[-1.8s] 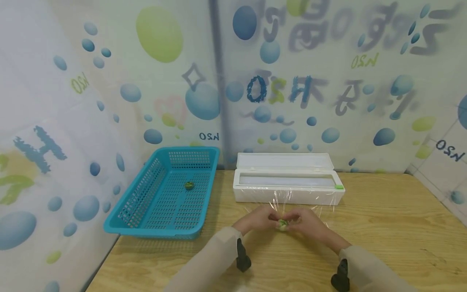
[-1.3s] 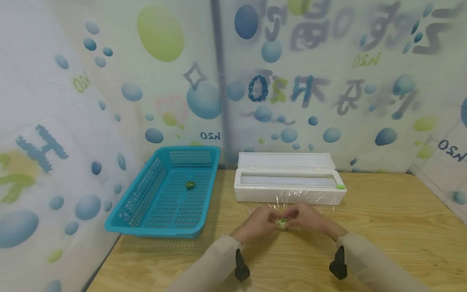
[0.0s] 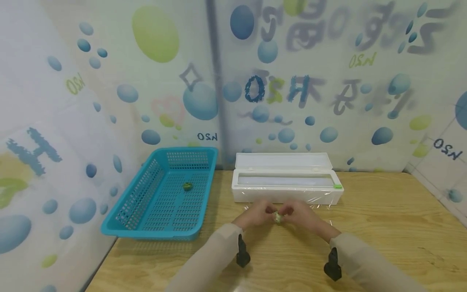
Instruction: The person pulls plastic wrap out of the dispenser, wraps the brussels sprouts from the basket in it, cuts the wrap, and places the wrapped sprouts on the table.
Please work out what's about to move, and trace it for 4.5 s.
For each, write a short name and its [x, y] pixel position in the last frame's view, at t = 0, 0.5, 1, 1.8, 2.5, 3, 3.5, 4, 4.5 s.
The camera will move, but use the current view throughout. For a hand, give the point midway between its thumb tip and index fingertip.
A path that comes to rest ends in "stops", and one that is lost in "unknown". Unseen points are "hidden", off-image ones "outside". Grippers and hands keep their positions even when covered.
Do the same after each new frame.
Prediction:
sheet of clear plastic wrap: [283, 207] [280, 208] [284, 206] [284, 205] [283, 204] [285, 205] [293, 204] stops
left hand: [275, 216] [272, 217] [273, 214] [274, 210] [273, 209] [271, 209] [277, 204] [291, 192] [302, 188]
right hand: [275, 218] [275, 216] [275, 213] [276, 211] [276, 209] [280, 207] [300, 199] [323, 185] [324, 185]

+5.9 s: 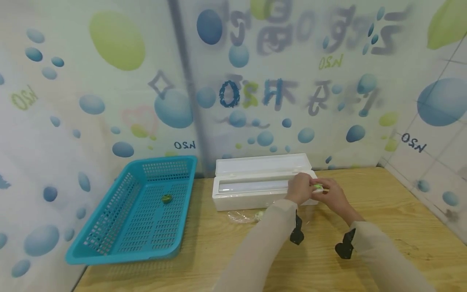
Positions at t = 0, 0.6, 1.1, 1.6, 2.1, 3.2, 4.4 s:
green sliding cutter tab: [318, 187] [316, 187] [306, 188] [295, 188] [277, 189] [239, 192] hidden
left hand: [312, 186] [309, 186] [301, 187] [291, 188] [273, 189] [235, 193] [228, 195]

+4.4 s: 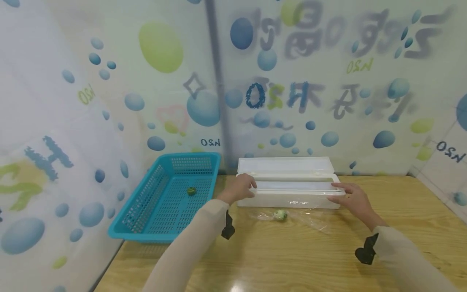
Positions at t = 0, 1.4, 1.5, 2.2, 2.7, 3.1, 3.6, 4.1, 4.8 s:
left hand: [249, 191] [253, 209] [251, 211] [251, 215] [251, 218] [249, 219] [248, 214] [269, 215] [272, 213]
right hand: [327, 190] [331, 204] [331, 208] [326, 224] [325, 227] [326, 229] [326, 227] [295, 215] [280, 213]

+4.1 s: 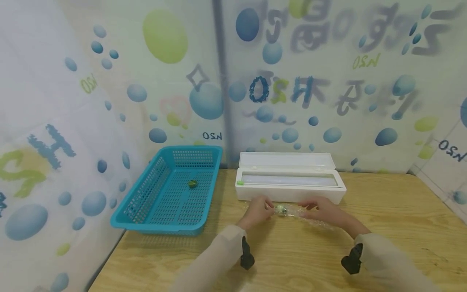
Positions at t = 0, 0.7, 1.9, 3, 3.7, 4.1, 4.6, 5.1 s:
pale green brussels sprout: [282, 210] [281, 209] [290, 230] stops
sheet of clear plastic wrap: [291, 213] [288, 213] [292, 244] [289, 245] [286, 242] [283, 229] [288, 223] [292, 220]
left hand: [270, 210] [273, 208] [285, 225] [285, 225] [285, 225] [286, 225] [287, 224] [283, 222]
right hand: [296, 210] [281, 208] [293, 235] [284, 236] [286, 240] [288, 234] [291, 227] [292, 218]

